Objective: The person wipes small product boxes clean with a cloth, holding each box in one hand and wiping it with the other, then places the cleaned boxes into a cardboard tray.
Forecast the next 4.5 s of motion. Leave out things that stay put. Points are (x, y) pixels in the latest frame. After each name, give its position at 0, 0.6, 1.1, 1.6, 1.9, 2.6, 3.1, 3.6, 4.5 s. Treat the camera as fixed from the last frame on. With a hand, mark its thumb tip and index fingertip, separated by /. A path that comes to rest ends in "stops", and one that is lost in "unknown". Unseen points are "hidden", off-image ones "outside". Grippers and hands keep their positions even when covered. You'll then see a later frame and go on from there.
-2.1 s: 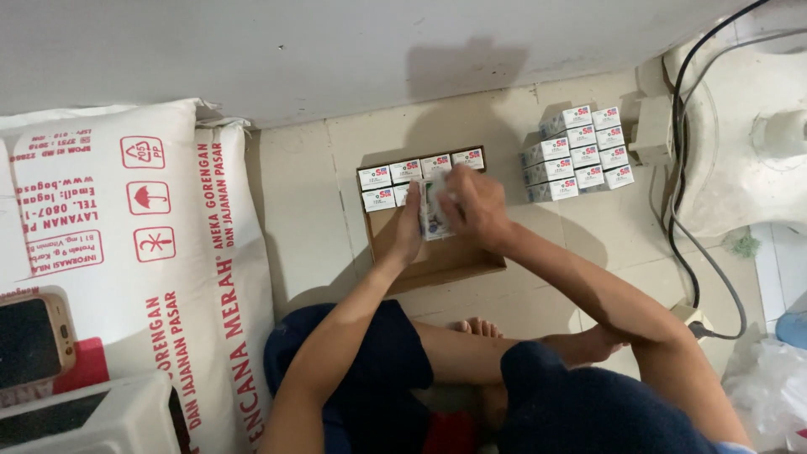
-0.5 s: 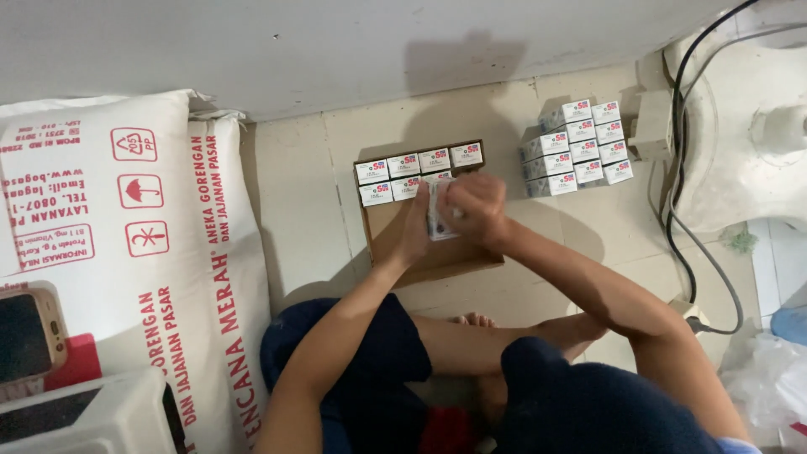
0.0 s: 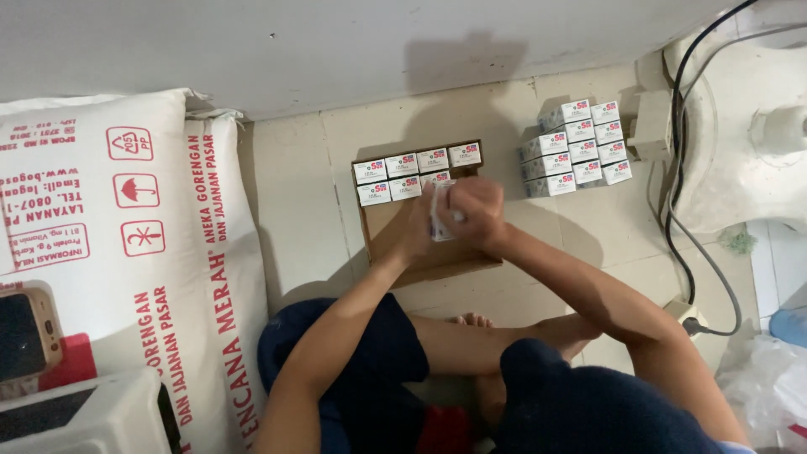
small white and green product box: (443, 214) (453, 208) (453, 210) (455, 208) (451, 205) (446, 207) (435, 198) (431, 201) (427, 203)
crumpled white cloth: (443, 207) (434, 224) (426, 236) (434, 224) (430, 225) (467, 185) (447, 204) (433, 231) (432, 207)
left hand: (454, 182)/(456, 188) (439, 183)/(453, 191) (440, 190)/(445, 217) (447, 195)/(451, 200) (437, 185)/(447, 197) (435, 177)/(455, 191) (417, 167)/(437, 191) (418, 161)/(435, 181) (406, 172)/(417, 179)
right hand: (442, 190)/(457, 213) (434, 215)/(452, 231) (425, 238)/(448, 250) (429, 217)/(450, 235) (427, 219)/(446, 234) (452, 175)/(470, 196) (437, 196)/(458, 213) (430, 210)/(451, 227) (424, 198)/(434, 206)

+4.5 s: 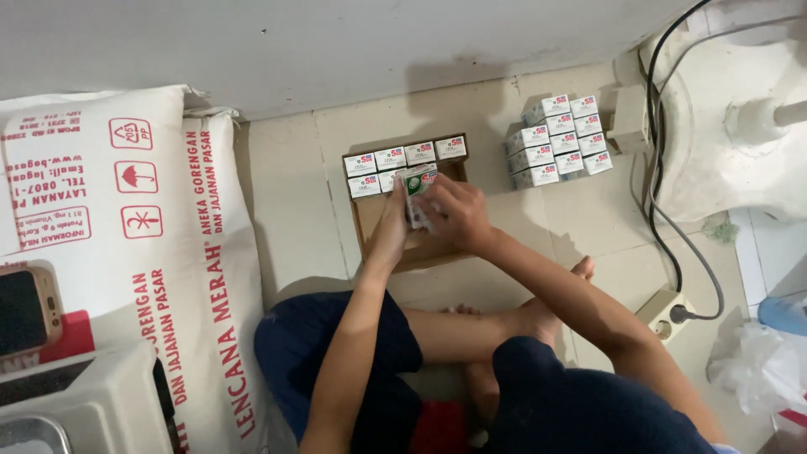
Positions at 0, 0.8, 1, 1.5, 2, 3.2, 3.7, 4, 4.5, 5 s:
small white and green product box: (420, 201) (426, 207) (421, 204) (430, 209) (438, 214) (426, 208) (418, 194) (433, 211) (419, 210) (419, 202)
crumpled white cloth: (425, 204) (429, 195) (421, 201) (424, 188) (427, 176) (426, 180) (403, 203) (441, 167) (424, 190) (403, 214)
left hand: (399, 169)/(411, 179) (403, 188)/(435, 202) (398, 191)/(428, 204) (420, 212)/(434, 216) (426, 210)/(450, 226) (403, 192)/(434, 228) (388, 190)/(415, 187) (405, 192)/(442, 224) (399, 188)/(417, 202) (400, 181)/(405, 209)
right hand: (417, 196)/(427, 203) (419, 199)/(430, 204) (410, 198)/(420, 203) (402, 203)/(412, 210) (418, 177)/(428, 189) (416, 176)/(429, 189) (398, 209)/(412, 217) (425, 167)/(438, 182) (412, 193)/(425, 210) (398, 218)/(413, 220)

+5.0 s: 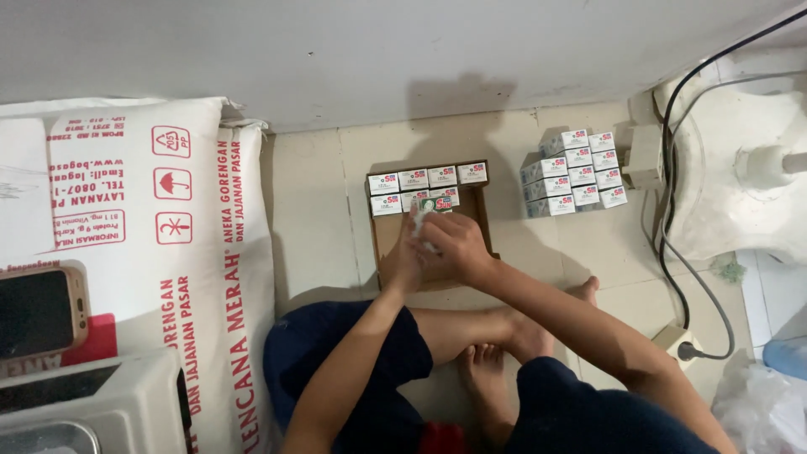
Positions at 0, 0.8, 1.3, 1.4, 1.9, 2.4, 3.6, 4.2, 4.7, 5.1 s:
small white and green product box: (435, 217) (440, 217) (437, 230) (440, 227) (435, 210) (435, 233) (447, 226) (438, 218) (440, 233) (445, 230)
crumpled white cloth: (420, 228) (423, 223) (436, 206) (447, 194) (415, 215) (425, 216) (457, 183) (425, 222) (433, 214) (459, 194)
left hand: (418, 197)/(420, 223) (424, 207)/(432, 214) (429, 213)/(449, 230) (416, 212)/(441, 217) (414, 203)/(427, 225) (428, 216)/(423, 212) (434, 215)/(451, 227) (432, 232)/(432, 220) (439, 227)/(435, 221) (434, 205)/(435, 210)
right hand: (415, 232)/(429, 235) (422, 236)/(427, 240) (425, 201)/(434, 211) (432, 192)/(443, 204) (410, 224)/(420, 229) (422, 212)/(429, 217) (445, 182)/(457, 192) (423, 226)/(438, 232) (436, 220)/(445, 226) (450, 205)/(459, 200)

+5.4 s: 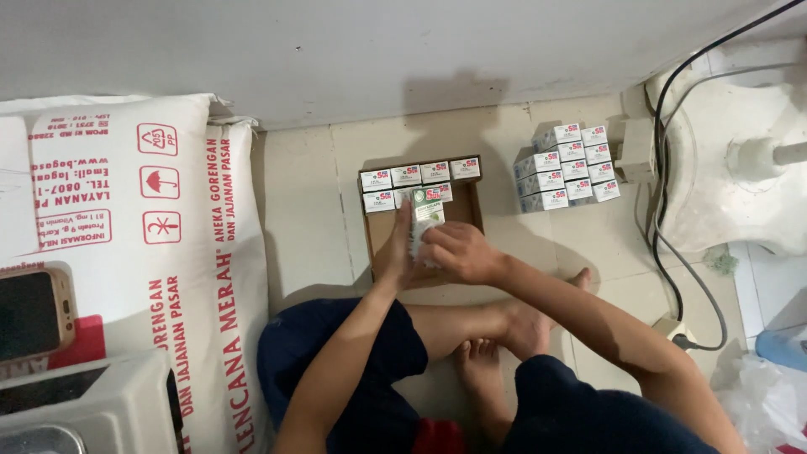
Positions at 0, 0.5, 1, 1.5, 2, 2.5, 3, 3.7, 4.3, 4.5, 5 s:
small white and green product box: (429, 216) (430, 217) (428, 218) (419, 207) (428, 213) (437, 215) (426, 212) (435, 225) (441, 230) (435, 223) (432, 217)
crumpled white cloth: (422, 242) (446, 197) (439, 203) (414, 233) (439, 203) (447, 178) (425, 220) (438, 201) (436, 208) (429, 218) (427, 221)
left hand: (418, 181)/(414, 216) (403, 206)/(431, 203) (405, 199)/(426, 209) (391, 193)/(422, 194) (404, 191)/(429, 202) (419, 181)/(428, 189) (405, 198)/(428, 197) (422, 205)/(441, 217) (436, 213)/(434, 220) (431, 220)/(427, 218) (415, 197)/(415, 197)
right hand: (421, 251)/(423, 244) (437, 212)/(443, 210) (428, 210)/(436, 208) (410, 232)/(416, 229) (429, 216)/(433, 210) (443, 194)/(442, 172) (428, 228)/(431, 224) (430, 209)/(445, 213) (436, 208)/(446, 213) (433, 218)/(441, 222) (434, 224)/(438, 226)

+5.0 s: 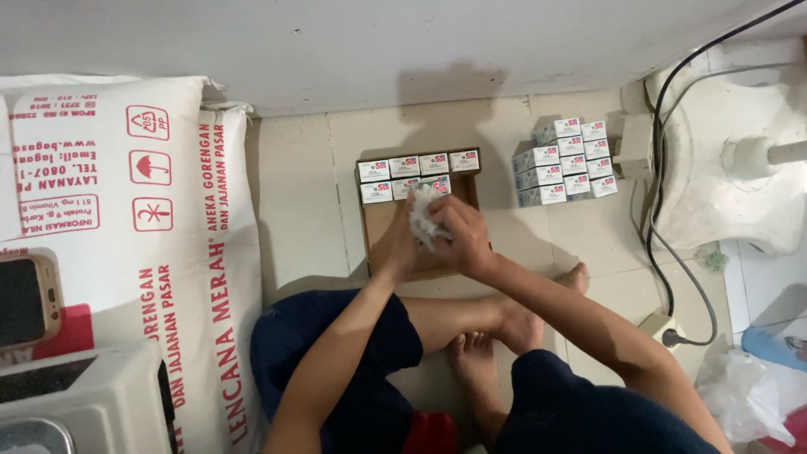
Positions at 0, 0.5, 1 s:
crumpled white cloth: (425, 216) (443, 183) (448, 189)
left hand: (414, 191)/(412, 191) (422, 197)/(424, 198) (421, 189)/(444, 208)
right hand: (432, 219)/(437, 221) (432, 196)/(450, 198) (442, 187)/(450, 191)

